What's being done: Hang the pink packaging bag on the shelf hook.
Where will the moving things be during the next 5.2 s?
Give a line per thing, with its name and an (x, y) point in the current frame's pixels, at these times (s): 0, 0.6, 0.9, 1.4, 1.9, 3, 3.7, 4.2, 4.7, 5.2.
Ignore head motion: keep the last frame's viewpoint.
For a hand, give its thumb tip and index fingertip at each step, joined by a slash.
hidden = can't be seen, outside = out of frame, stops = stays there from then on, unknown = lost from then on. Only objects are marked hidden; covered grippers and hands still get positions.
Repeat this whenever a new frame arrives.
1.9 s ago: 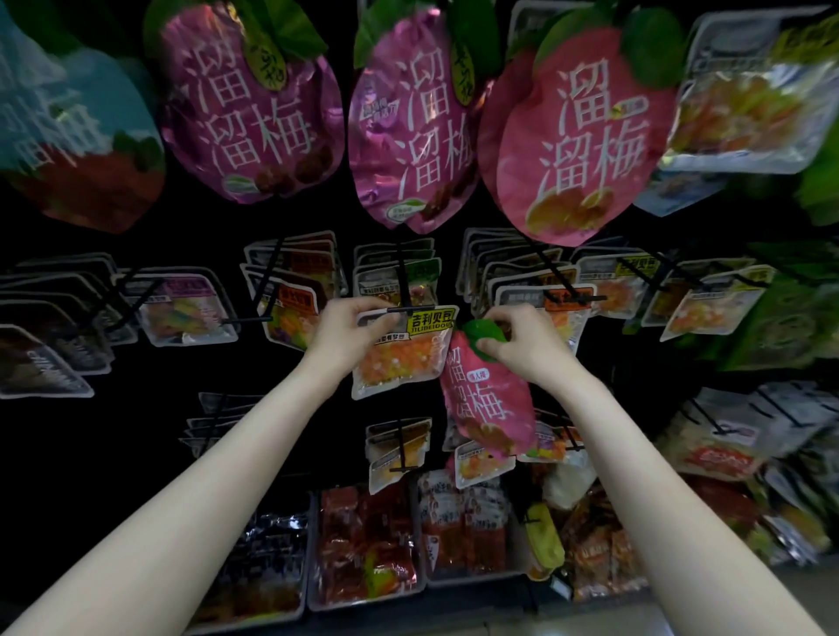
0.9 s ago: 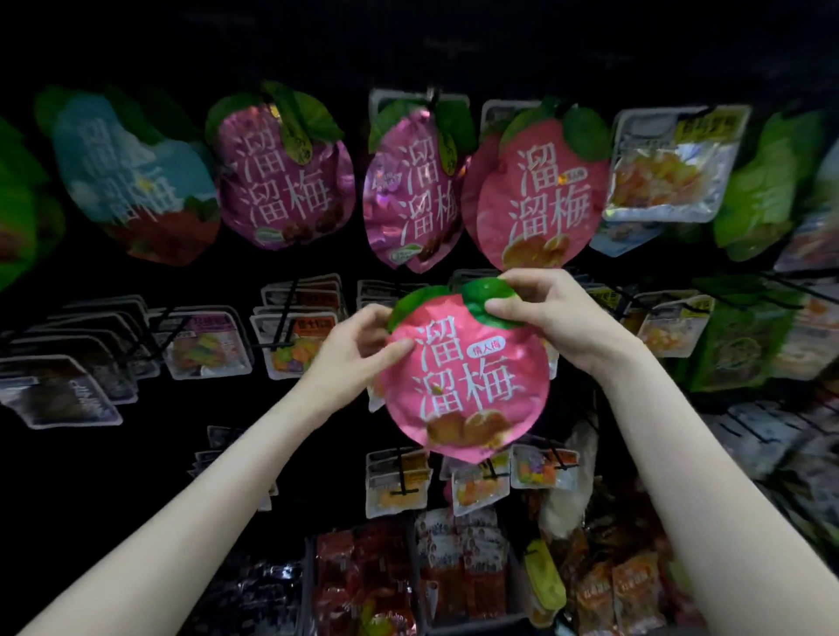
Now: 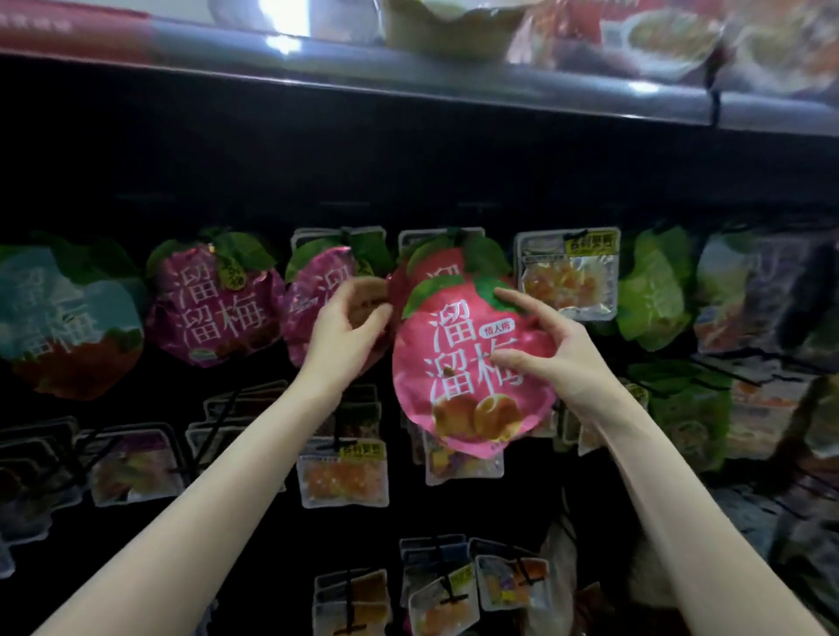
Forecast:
pink plum snack bag: (475, 367) (545, 326) (538, 329) (501, 339) (375, 311) (355, 287) (355, 287) (355, 287) (355, 287) hidden
bunch of pink plum snack bags: (446, 269) (446, 269) (446, 269) (446, 269) (446, 269) (459, 311) (486, 316) (474, 360) (420, 336) (371, 319)
left hand: (387, 300)/(391, 282) (441, 286)/(423, 266) (398, 300)/(390, 274) (317, 305)/(304, 273) (327, 228)/(337, 231) (441, 267)/(428, 229) (450, 240)/(459, 246) (423, 280)/(427, 279) (340, 224)/(341, 222) (321, 226)/(337, 226)
right hand: (490, 357)/(493, 290) (539, 317)/(538, 262) (533, 319)/(536, 264) (498, 329)/(498, 274) (374, 303)/(370, 240) (469, 300)/(480, 264) (473, 243)/(478, 251) (461, 294)/(457, 303) (419, 276)/(406, 275) (359, 234)/(355, 236)

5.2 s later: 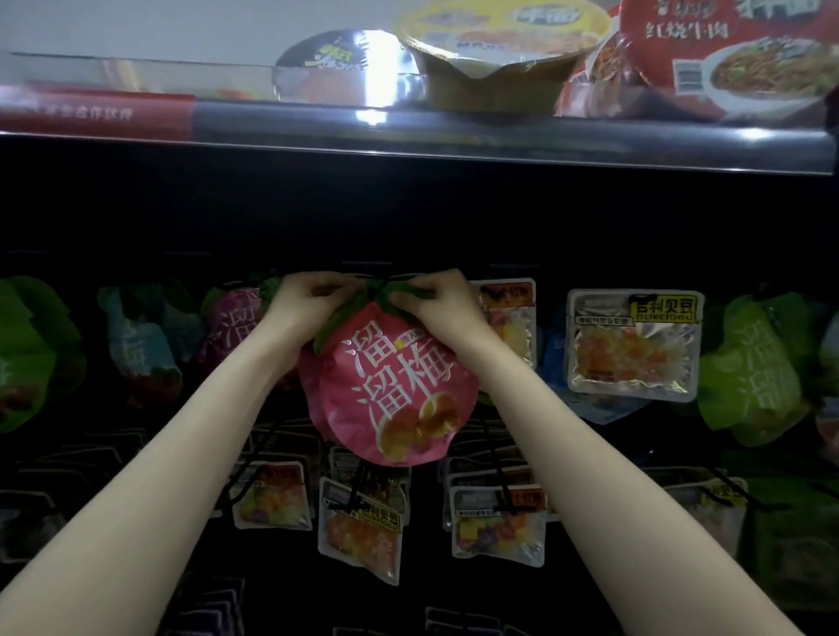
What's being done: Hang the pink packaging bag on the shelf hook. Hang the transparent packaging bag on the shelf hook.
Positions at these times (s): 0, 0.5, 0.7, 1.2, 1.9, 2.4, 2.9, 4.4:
bunch of pink plum snack bags: (393, 378) (389, 372) (383, 376) (390, 378) (358, 365) (369, 368) stops
clear pack of multicolored square candies: (506, 321) (506, 321) (506, 321) (506, 321) (485, 331) (500, 391) (289, 633) (259, 514)
left hand: (352, 279)/(368, 279) (370, 274)/(372, 283) (370, 274)/(370, 283) (358, 318)/(354, 293) (416, 401)/(416, 350) (403, 399)/(404, 357) (270, 585)/(279, 555) (232, 574)/(248, 537)
right hand: (390, 287)/(388, 287) (391, 279)/(388, 282) (390, 286)/(387, 285) (433, 317)/(430, 302) (499, 345)/(540, 306) (525, 394)/(528, 368) (326, 631)/(321, 538) (300, 552)/(304, 478)

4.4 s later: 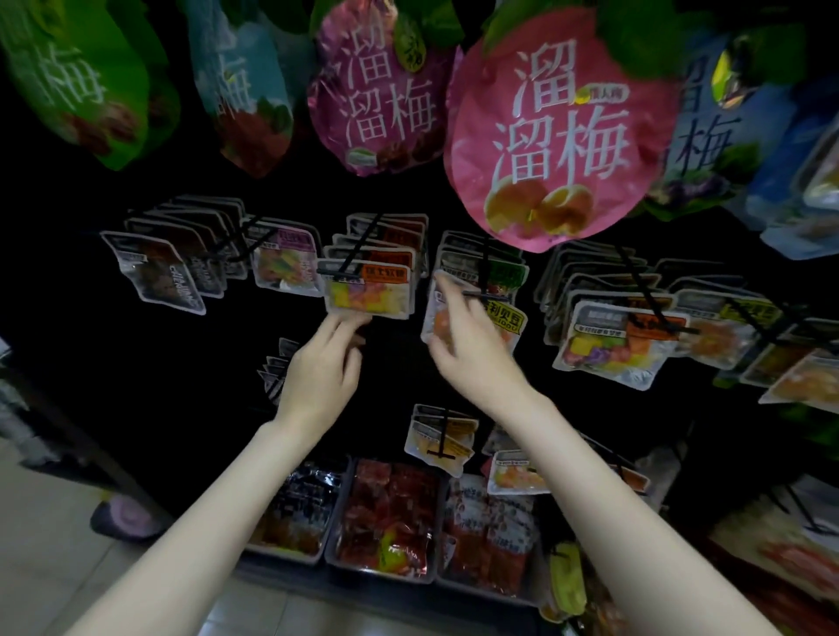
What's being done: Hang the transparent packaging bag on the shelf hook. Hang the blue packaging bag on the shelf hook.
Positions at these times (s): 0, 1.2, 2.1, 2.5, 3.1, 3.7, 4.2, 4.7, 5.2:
clear pack of multicolored square candies: (616, 345) (616, 345) (616, 345) (616, 345) (613, 349) (513, 418) (403, 377) (359, 324) (365, 298)
left hand: (357, 339)/(369, 311) (572, 216)/(592, 168) (685, 239)/(705, 198) (669, 302)/(696, 272) (583, 356)/(612, 308) (506, 381)/(512, 378) (388, 344)/(395, 343) (342, 279)/(341, 271) (351, 267)/(342, 253)
right hand: (426, 330)/(432, 262) (686, 177)/(682, 171) outside outside (654, 335)/(649, 331) (543, 372)/(540, 377) (412, 357)/(410, 343) (383, 276)/(391, 309) (392, 309)/(393, 290)

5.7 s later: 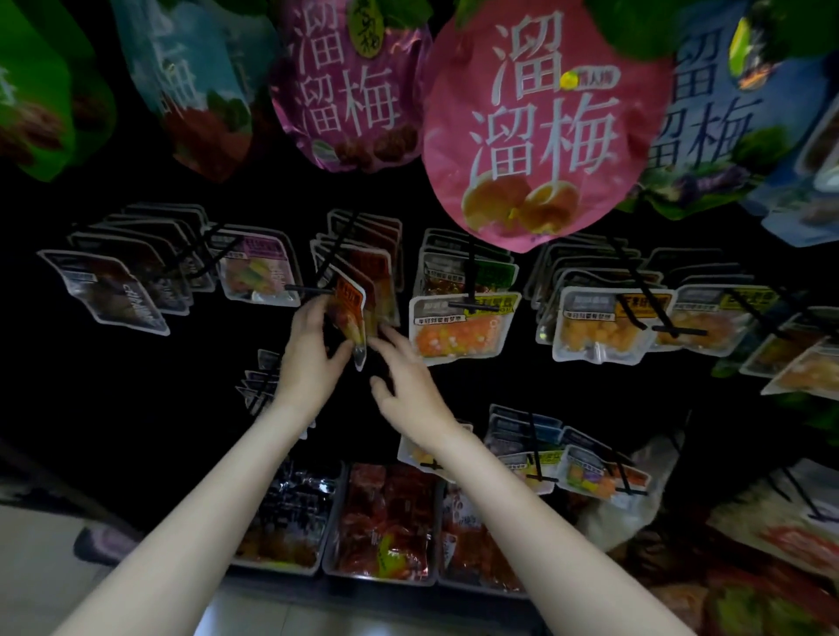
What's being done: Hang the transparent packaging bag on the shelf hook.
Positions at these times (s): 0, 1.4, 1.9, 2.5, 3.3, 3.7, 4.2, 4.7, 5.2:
clear pack of multicolored square candies: (349, 312) (345, 293) stops
clear pack of mango candies: (610, 325) (589, 325) (606, 412) (418, 515) (424, 469) (444, 460) (437, 460) stops
clear pack of green and gold candies: hidden hidden (593, 314) (593, 314) (593, 314) (593, 314) (589, 310) (594, 337) (584, 385)
left hand: (348, 336)/(328, 287) (551, 364)/(561, 317) (609, 376)/(590, 336) (400, 485)/(405, 484) (414, 446)/(412, 436) (431, 432)/(444, 421) (524, 372)/(532, 343) (576, 354)/(554, 308) (533, 368)/(540, 357)
right hand: (374, 374)/(363, 331) (638, 328)/(663, 317) (667, 416)/(678, 435) (467, 499)/(438, 488) (466, 490)/(448, 452) (524, 457)/(518, 413) (620, 330)/(641, 320) (634, 340)/(656, 317) (632, 380)/(632, 370)

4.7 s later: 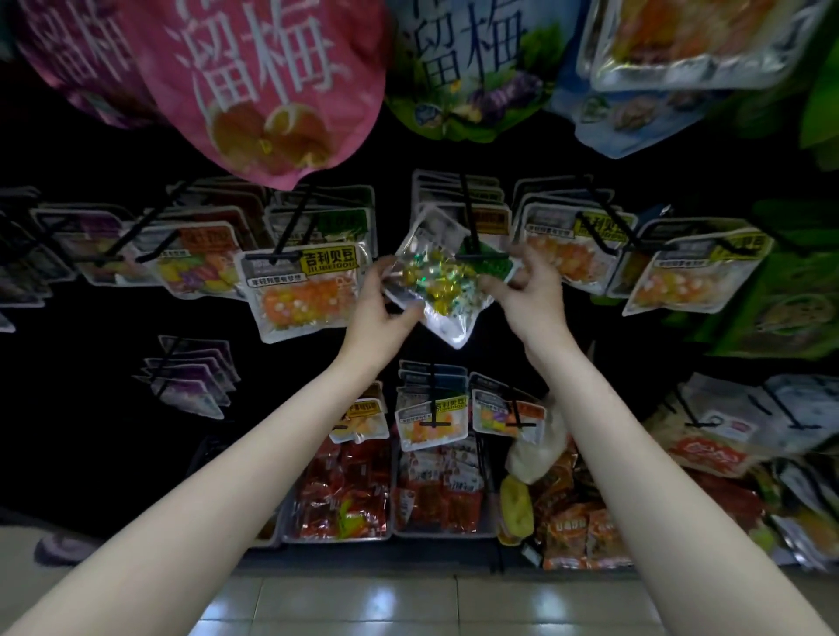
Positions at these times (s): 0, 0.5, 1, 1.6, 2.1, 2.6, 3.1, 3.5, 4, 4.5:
clear jelly bean pack with yellow label: (303, 291) (303, 291) (316, 293) (194, 397) (184, 389) (315, 353) (350, 363) (374, 357) (399, 361) (481, 353)
clear pack of green and gold candies: (446, 278) (434, 327) (405, 322) (315, 298) (318, 298) (311, 277) stops
clear pack of mango candies: (475, 220) (475, 220) (475, 220) (475, 220) (475, 220) (475, 220) (475, 220) (451, 245) (476, 305) (579, 356)
left hand: (421, 296)/(399, 253) (377, 316)/(383, 304) (283, 266)/(287, 264) (192, 348)/(192, 356) (185, 342)/(190, 349) (294, 324)/(295, 326) (331, 331)/(334, 337) (355, 322)/(364, 326) (388, 322)/(396, 325) (479, 313)/(486, 316)
right hand: (478, 276)/(494, 250) (474, 316)/(464, 305) (438, 289)/(439, 277) (338, 248)/(337, 246) (331, 246)/(334, 239) (344, 256)/(351, 237) (473, 255)/(512, 219) (487, 239)/(487, 226) (513, 276)/(521, 282) (575, 313)/(577, 316)

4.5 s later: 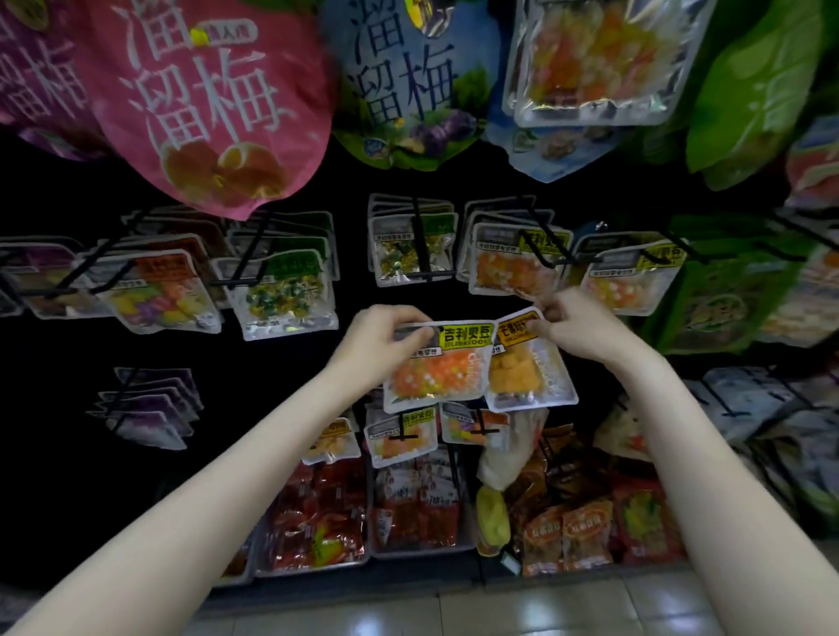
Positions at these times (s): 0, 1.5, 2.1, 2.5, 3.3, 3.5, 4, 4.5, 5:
clear jelly bean pack with yellow label: (439, 365) (517, 298) (525, 287) stops
clear pack of green and gold candies: (279, 295) (279, 295) (279, 295) (279, 295) (279, 295) (279, 295) (274, 306) (251, 291) (265, 295)
clear pack of mango candies: (527, 362) (566, 333) (447, 400) (325, 521) (310, 458) (311, 450) stops
left hand: (432, 327)/(439, 330) (537, 263)/(536, 260) (410, 389)/(416, 387) (303, 489)/(305, 489) (300, 435)/(298, 430) (291, 428)/(289, 422) (271, 321)/(243, 284) (255, 320)/(230, 271) (283, 331)/(261, 292)
right hand: (522, 322)/(524, 325) (578, 287)/(577, 283) (450, 357)/(444, 356) (346, 470)/(326, 476) (346, 466)/(322, 428) (342, 461)/(326, 420) (288, 314)/(297, 283) (305, 284)/(309, 255) (297, 336)/(276, 293)

